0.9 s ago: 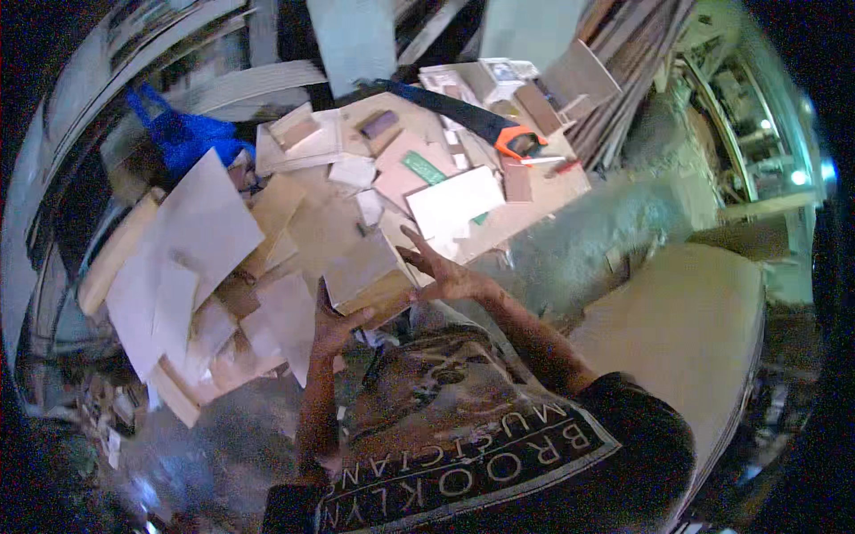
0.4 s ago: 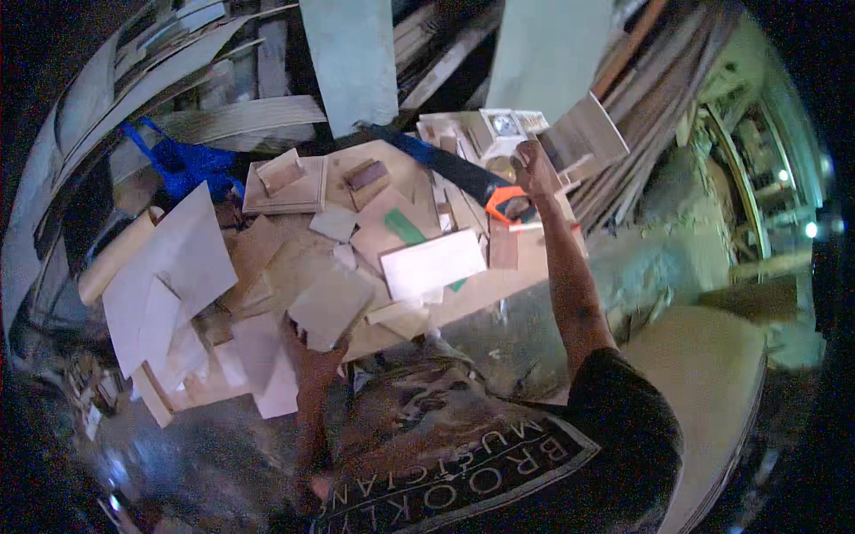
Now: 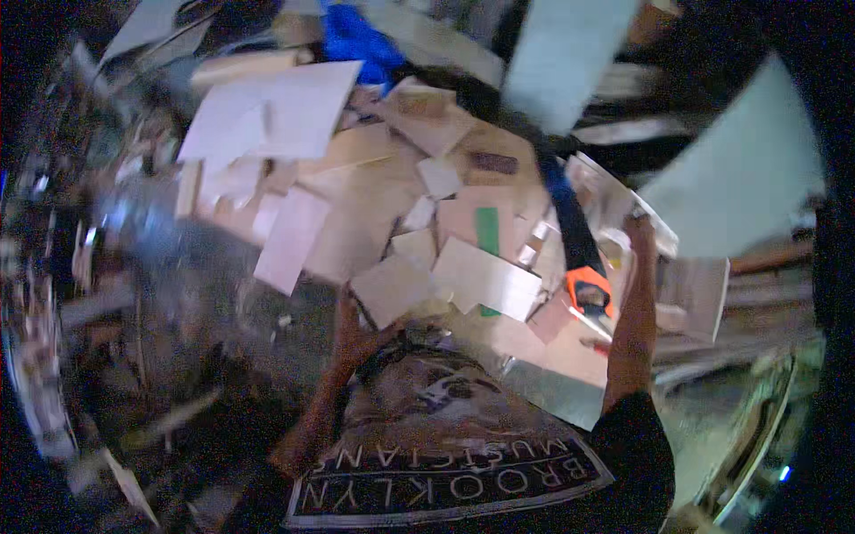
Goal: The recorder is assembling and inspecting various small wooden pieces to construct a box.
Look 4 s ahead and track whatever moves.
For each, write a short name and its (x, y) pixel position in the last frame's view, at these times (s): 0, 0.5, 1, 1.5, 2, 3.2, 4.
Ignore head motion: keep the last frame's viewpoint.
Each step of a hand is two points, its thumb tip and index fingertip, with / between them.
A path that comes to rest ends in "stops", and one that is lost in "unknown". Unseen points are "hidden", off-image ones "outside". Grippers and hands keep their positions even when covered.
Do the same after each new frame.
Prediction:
small wooden box: (390, 291) (373, 298) (275, 301) (236, 289) (237, 278) (268, 231) (287, 219)
left hand: (399, 318)/(360, 273) (386, 329)/(345, 295) (283, 323)/(259, 299) (243, 313)/(220, 293) (246, 298)/(220, 278) (272, 266)/(240, 237) (294, 253)/(266, 217)
right hand: (651, 224)/(657, 221) (642, 205)/(655, 205) (341, 222)/(331, 197) (345, 227)/(337, 199) (329, 233)/(316, 212) (254, 277)/(254, 239) (274, 277)/(271, 238)

